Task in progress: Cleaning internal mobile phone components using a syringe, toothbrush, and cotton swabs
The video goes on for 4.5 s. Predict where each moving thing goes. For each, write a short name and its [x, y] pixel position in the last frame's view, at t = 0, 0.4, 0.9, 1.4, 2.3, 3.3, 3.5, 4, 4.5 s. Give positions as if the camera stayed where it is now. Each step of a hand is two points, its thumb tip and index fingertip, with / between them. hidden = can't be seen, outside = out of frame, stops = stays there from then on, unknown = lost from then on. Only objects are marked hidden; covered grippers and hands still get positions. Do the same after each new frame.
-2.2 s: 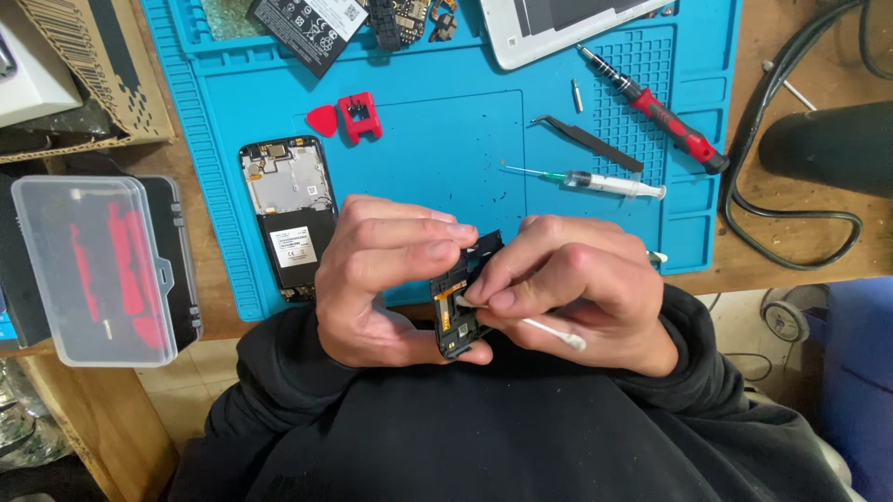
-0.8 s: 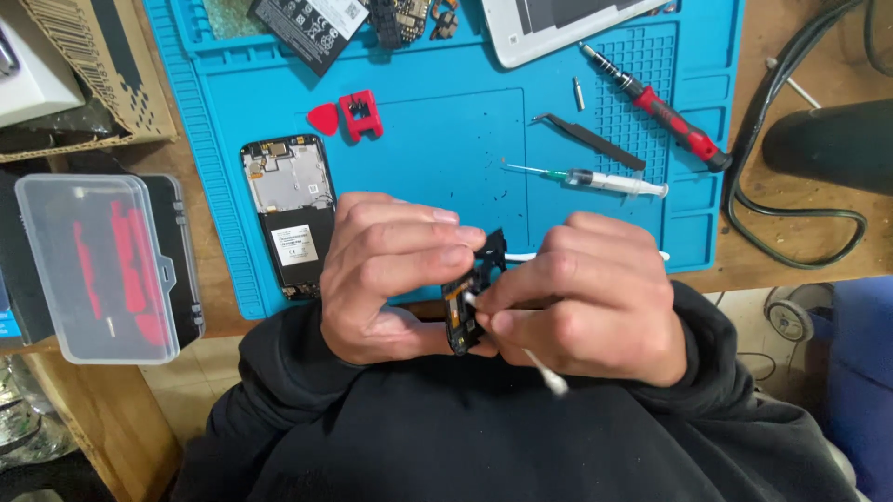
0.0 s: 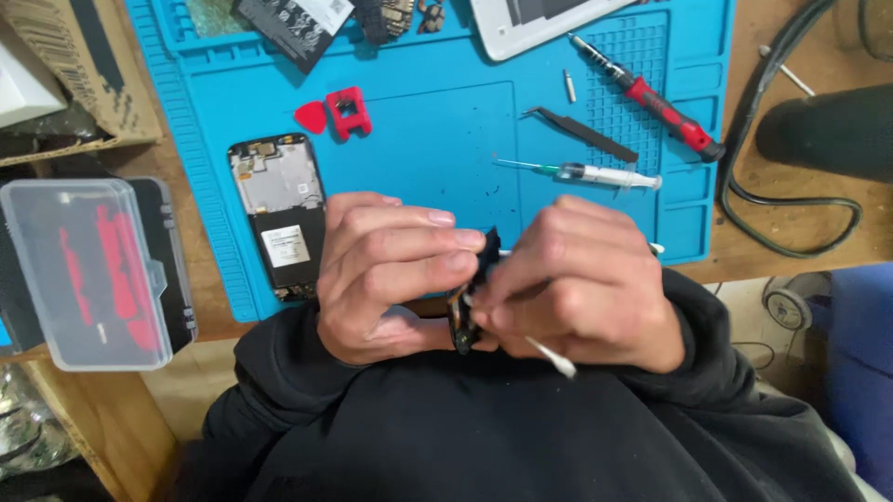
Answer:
black plastic phone midframe cover: [470, 293] [474, 290] [472, 287] [423, 285] [431, 270] [437, 307] [446, 304] [455, 303] [461, 302]
white cotton swab: [522, 335] [521, 327] [531, 314] [606, 229] [578, 145] stops
purple and white toothbrush: [579, 251] [579, 251] [579, 251] [579, 251] [647, 256] [575, 323] [642, 316] [645, 325] [618, 258]
left hand: [489, 330]/[463, 263] [489, 332]/[466, 257] [500, 333]/[462, 255] [414, 364]/[395, 204] [445, 342]/[385, 217] [458, 367]/[386, 269] [463, 369]/[399, 264] [473, 370]/[414, 268] [474, 371]/[424, 246]
right hand: [476, 310]/[519, 323] [479, 329]/[518, 324] [481, 314]/[520, 316] [558, 230]/[594, 225] [662, 259]/[660, 255] [605, 334]/[595, 294] [675, 315]/[668, 291] [671, 325]/[670, 293] [639, 275]/[667, 231]

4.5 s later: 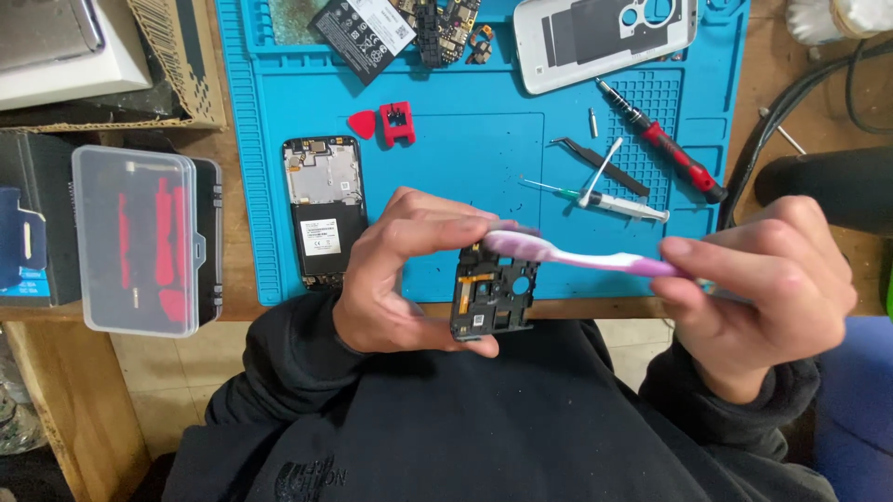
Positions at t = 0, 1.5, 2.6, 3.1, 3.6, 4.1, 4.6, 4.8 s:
black plastic phone midframe cover: [495, 286] [474, 243] [475, 258] [476, 265] [477, 275] stops
purple and white toothbrush: [635, 265] [576, 256] [614, 272] [598, 304] [635, 296] [624, 274] [605, 312] [611, 309]
left hand: [498, 354]/[472, 229] [474, 316]/[371, 120] [482, 330]/[377, 134] [479, 338]/[386, 144] [475, 354]/[391, 153] [472, 358]/[390, 164] [472, 361]/[397, 167] [471, 358]/[406, 169]
right hand: [655, 280]/[680, 246] [588, 259]/[605, 249] [633, 288]/[644, 265] [622, 310]/[624, 280] [658, 306]/[668, 272] [641, 281]/[657, 259] [622, 317]/[623, 290] [632, 312]/[636, 282]

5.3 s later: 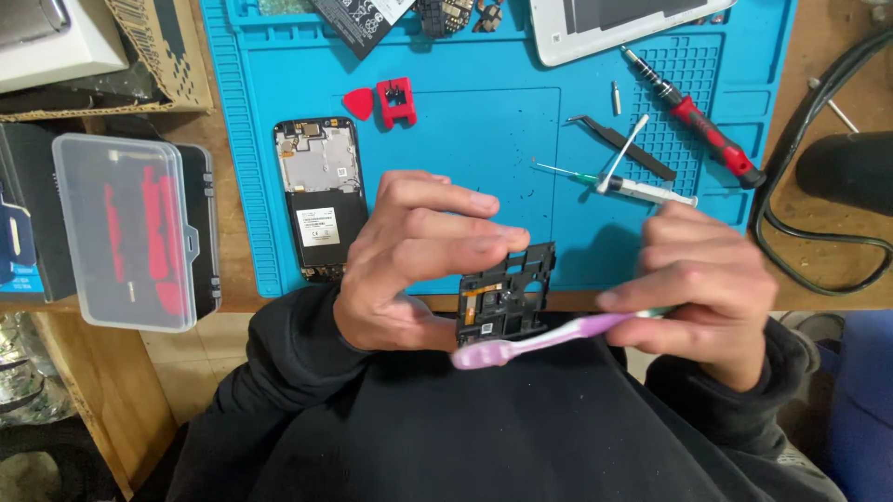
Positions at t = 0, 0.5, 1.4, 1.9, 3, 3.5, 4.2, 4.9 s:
black plastic phone midframe cover: [505, 293] [508, 289] [466, 272] [463, 275] [441, 244] [452, 276] [406, 274] [484, 262]
purple and white toothbrush: [583, 328] [623, 296] [745, 263] [649, 272] [625, 290] [639, 315] [625, 291] [624, 331]
left hand: [512, 353]/[496, 253] [501, 364]/[436, 168] [470, 350]/[382, 151] [466, 353]/[385, 159] [449, 319]/[388, 163] [465, 350]/[420, 215] [397, 353]/[384, 183] [503, 321]/[461, 197]
right hand: [605, 337]/[601, 300] [654, 317]/[669, 275] [770, 273]/[778, 250] [670, 272]/[687, 259] [655, 287]/[662, 262] [659, 314]/[675, 284] [626, 303]/[651, 285] [518, 309]/[548, 297]

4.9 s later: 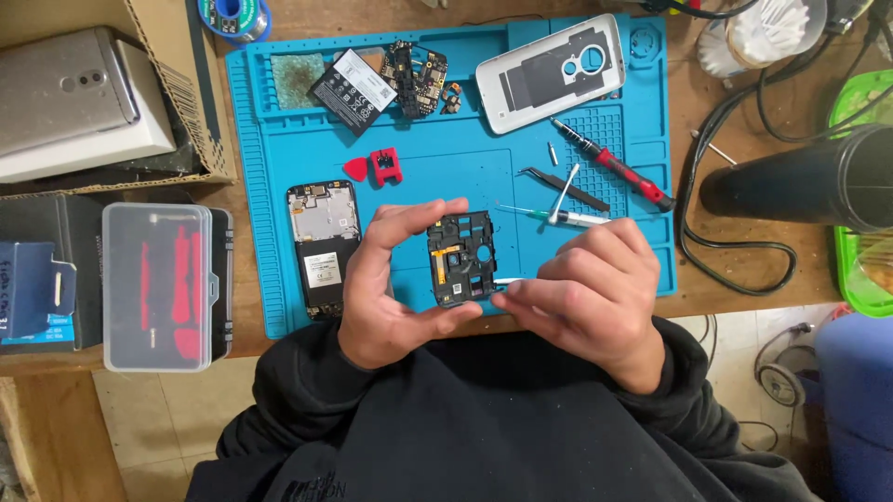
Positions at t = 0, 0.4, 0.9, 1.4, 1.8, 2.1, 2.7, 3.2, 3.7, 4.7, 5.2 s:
black plastic phone midframe cover: [462, 258] [461, 250] [481, 263] [479, 295] [448, 280] [427, 252] [442, 269] [463, 289] [473, 290] [479, 283] [472, 281]
purple and white toothbrush: [565, 282] [565, 282] [565, 282] [565, 282] [565, 282] [554, 280] [590, 288] [576, 268] [592, 249] [557, 249] [546, 286]
left hand: [482, 307]/[440, 209] [480, 306]/[434, 200] [465, 338]/[449, 232] [464, 357]/[471, 219] [449, 347]/[429, 205] [442, 313]/[401, 192] [452, 332]/[424, 204] [468, 351]/[454, 237] [479, 351]/[469, 234] [498, 330]/[490, 231] [491, 319]/[469, 229]
right hand: [492, 298]/[515, 285] [490, 277]/[510, 271] [531, 266]/[537, 278] [529, 275]/[535, 282] [562, 239]/[538, 224] [557, 291]/[572, 267] [598, 302]/[600, 290] [578, 279]/[600, 281] [595, 261]/[620, 260] [558, 268]/[584, 270] [550, 310]/[571, 303]

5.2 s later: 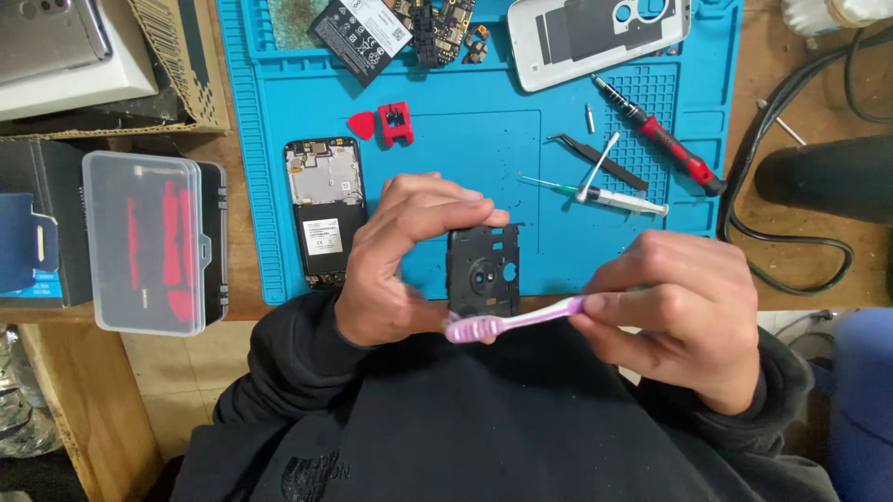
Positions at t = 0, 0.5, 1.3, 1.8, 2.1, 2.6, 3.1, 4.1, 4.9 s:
black plastic phone midframe cover: [483, 272] [431, 249] [457, 250] [461, 258] [459, 261] [468, 272] [467, 272] [476, 280] [478, 280]
white cotton swab: [597, 167] [597, 167] [596, 169] [622, 209] [579, 247] [552, 239] [533, 271] [508, 286] [518, 278]
purple and white toothbrush: [572, 305] [603, 269] [607, 236] stops
left hand: [502, 315]/[484, 212] [443, 320]/[412, 174] [477, 315]/[442, 183] [477, 324]/[448, 191] [474, 327]/[449, 195] [479, 338]/[457, 214] [473, 340]/[460, 206] [481, 347]/[473, 219] [485, 345]/[478, 219]
right hand: [570, 312]/[595, 306] [600, 283]/[626, 282] [566, 185]/[601, 187] [655, 222]/[629, 230] [588, 226]/[563, 261] [564, 255]/[539, 256] [536, 276]/[532, 263] [515, 291]/[518, 284] [534, 278]/[537, 278]

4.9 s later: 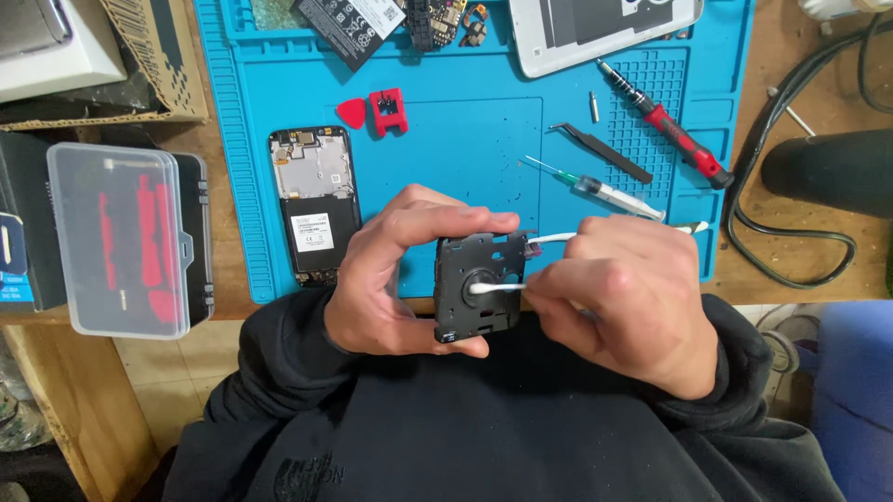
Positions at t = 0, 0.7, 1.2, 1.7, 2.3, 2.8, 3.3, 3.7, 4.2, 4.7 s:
black plastic phone midframe cover: [480, 286] [473, 291] [477, 296] [477, 296] [482, 299] [478, 298] [479, 298] [479, 297] [476, 299] [405, 234]
white cotton swab: [525, 287] [526, 293] [538, 287] [527, 298] [527, 299] [538, 293] [535, 304] [533, 288] [523, 321] [582, 205]
left hand: [487, 353]/[479, 221] [474, 364]/[470, 223] [480, 369]/[478, 234] [483, 366]/[476, 235] [485, 368]/[482, 235] [481, 369]/[475, 237] [482, 368]/[479, 236] [484, 365]/[475, 237] [481, 371]/[476, 234] [417, 328]/[394, 136]
right hand: [539, 282]/[541, 282] [534, 286]/[538, 282] [544, 278]/[543, 293] [531, 292]/[533, 301] [535, 292]/[534, 293] [545, 286]/[543, 297] [539, 311]/[544, 296] [533, 282]/[543, 281] [536, 320]/[531, 313] [591, 214]/[559, 216]

